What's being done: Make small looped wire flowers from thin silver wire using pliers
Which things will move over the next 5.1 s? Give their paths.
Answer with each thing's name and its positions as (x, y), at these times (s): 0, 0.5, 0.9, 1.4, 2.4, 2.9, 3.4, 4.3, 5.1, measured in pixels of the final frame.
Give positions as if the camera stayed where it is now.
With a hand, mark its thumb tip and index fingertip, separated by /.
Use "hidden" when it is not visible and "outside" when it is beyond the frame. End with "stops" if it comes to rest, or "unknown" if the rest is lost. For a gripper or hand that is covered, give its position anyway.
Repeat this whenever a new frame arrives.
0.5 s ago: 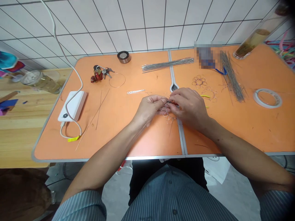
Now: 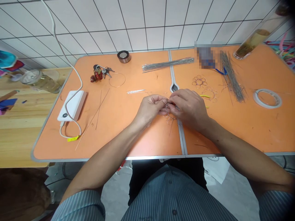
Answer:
looped silver wire piece: (166, 109) (166, 109) (166, 108) (166, 109) (166, 111) (166, 110) (166, 110) (166, 113) (169, 116)
left hand: (168, 99)/(169, 102) (170, 100)/(169, 103) (168, 99)/(168, 102) (170, 99)/(168, 105) (171, 99)/(169, 106) (172, 99)/(169, 106) (171, 100)/(169, 106) (168, 106)/(167, 106) (170, 110)/(167, 111)
right hand: (171, 101)/(171, 105) (174, 101)/(171, 104) (172, 102)/(169, 104) (175, 100)/(171, 103) (172, 101)/(171, 103) (174, 101)/(171, 103) (174, 101)/(171, 103) (177, 98)/(173, 99) (176, 103)/(176, 109)

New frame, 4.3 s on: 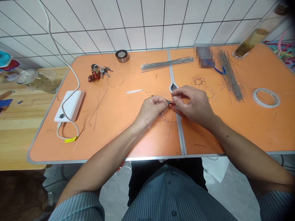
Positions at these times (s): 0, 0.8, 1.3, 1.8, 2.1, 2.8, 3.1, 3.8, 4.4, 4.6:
looped silver wire piece: (165, 113) (168, 116) stops
left hand: (167, 106)/(166, 106) (169, 110)/(166, 111) (169, 109)/(167, 109) (172, 109)/(168, 110) (171, 110)/(169, 110) (172, 110)/(170, 110) (170, 109)/(169, 109) (169, 112)/(168, 111) stops
right hand: (176, 98)/(172, 99) (176, 103)/(175, 108) (174, 101)/(173, 105) (172, 105)/(174, 106) (173, 105)/(175, 106) (172, 104)/(174, 105) (171, 99)/(175, 103) (170, 106)/(179, 111) (169, 107)/(178, 109) (169, 104)/(179, 109)

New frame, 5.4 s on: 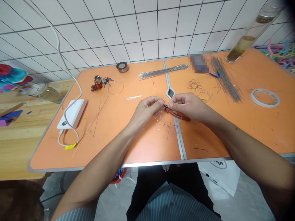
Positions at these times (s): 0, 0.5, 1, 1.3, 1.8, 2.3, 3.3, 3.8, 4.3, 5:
looped silver wire piece: (165, 117) (166, 116) (143, 101) (141, 100) (142, 98) (135, 91) (127, 90) (135, 96) (138, 103) (142, 106)
red-handled long-nose pliers: (169, 110) (169, 110) (167, 107) (167, 107) (167, 107) (168, 96) (159, 105) (160, 104) stops
left hand: (166, 102)/(165, 106) (167, 104)/(163, 110) (145, 87)/(143, 91) (142, 85)/(139, 89) (141, 83)/(138, 87) (138, 85)/(135, 87) (136, 83)/(133, 86) (141, 88)/(138, 90) (149, 95)/(144, 96) (146, 88)/(143, 91)
right hand: (166, 107)/(174, 110) (167, 104)/(171, 110) (172, 111)/(174, 108) (173, 109)/(174, 107) (173, 112)/(172, 108) (171, 105)/(165, 99) (160, 113)/(160, 116) (161, 111)/(161, 115) (163, 111)/(163, 118) (163, 110)/(163, 117)

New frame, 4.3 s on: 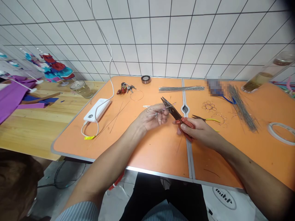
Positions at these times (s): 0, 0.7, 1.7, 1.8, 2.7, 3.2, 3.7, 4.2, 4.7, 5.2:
looped silver wire piece: (158, 113) (162, 117) (176, 126) (180, 127) (183, 133) (185, 132) (184, 132) (167, 108) (158, 102) (165, 115)
red-handled long-nose pliers: (178, 117) (179, 116) (195, 104) (196, 106) (194, 108) (193, 108) (194, 108) (186, 113) (179, 121) (180, 120)
left hand: (168, 108)/(164, 108) (169, 102)/(166, 104) (175, 105)/(171, 109) (180, 110)/(175, 114) (184, 117)/(179, 121) (184, 115)/(180, 121) (181, 116)/(179, 121) (169, 103)/(167, 105) (163, 101)/(163, 101) (170, 108)/(168, 108)
right hand: (179, 124)/(177, 131) (181, 124)/(178, 130) (185, 118)/(188, 116) (182, 118)/(187, 119) (179, 123)/(186, 119) (179, 122)/(186, 118) (179, 123)/(186, 118) (182, 117)/(178, 123) (177, 127)/(175, 136) (178, 127)/(177, 136)

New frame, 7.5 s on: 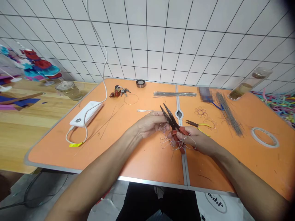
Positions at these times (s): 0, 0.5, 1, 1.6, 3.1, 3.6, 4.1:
looped silver wire piece: (173, 138) (172, 135) (169, 134) (169, 133) (167, 134) (156, 140) (158, 141)
red-handled long-nose pliers: (175, 127) (175, 127) (175, 126) (176, 127) (176, 125) (165, 127) (167, 128)
left hand: (173, 119)/(170, 123) (173, 118)/(171, 122) (173, 117)/(171, 123) (174, 116)/(171, 122) (168, 112)/(166, 120) (169, 120)/(175, 131) (169, 126)/(175, 127)
right hand: (174, 136)/(171, 140) (175, 133)/(178, 145) (175, 133)/(176, 142) (175, 131)/(178, 145) (165, 135)/(173, 138) (151, 138)/(161, 142) (153, 136)/(163, 139)

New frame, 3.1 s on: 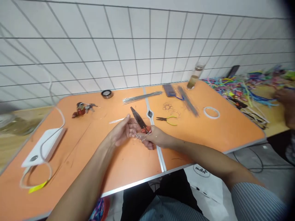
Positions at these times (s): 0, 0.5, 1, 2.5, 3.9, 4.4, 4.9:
looped silver wire piece: (141, 136) (131, 144) (134, 145) (140, 128) (144, 143) (145, 141) (141, 130)
red-handled long-nose pliers: (143, 126) (135, 130) (138, 131) (140, 125) (144, 129) (143, 126) (141, 122)
left hand: (135, 116)/(137, 124) (138, 123)/(147, 131) (140, 128)/(147, 127) (153, 125)/(162, 122) (142, 130)/(151, 129) (141, 129)/(152, 127) (133, 117)/(140, 119)
right hand: (133, 139)/(145, 138) (122, 146)/(135, 145) (124, 143)/(137, 142) (139, 146)/(137, 142) (150, 138)/(152, 138) unknown

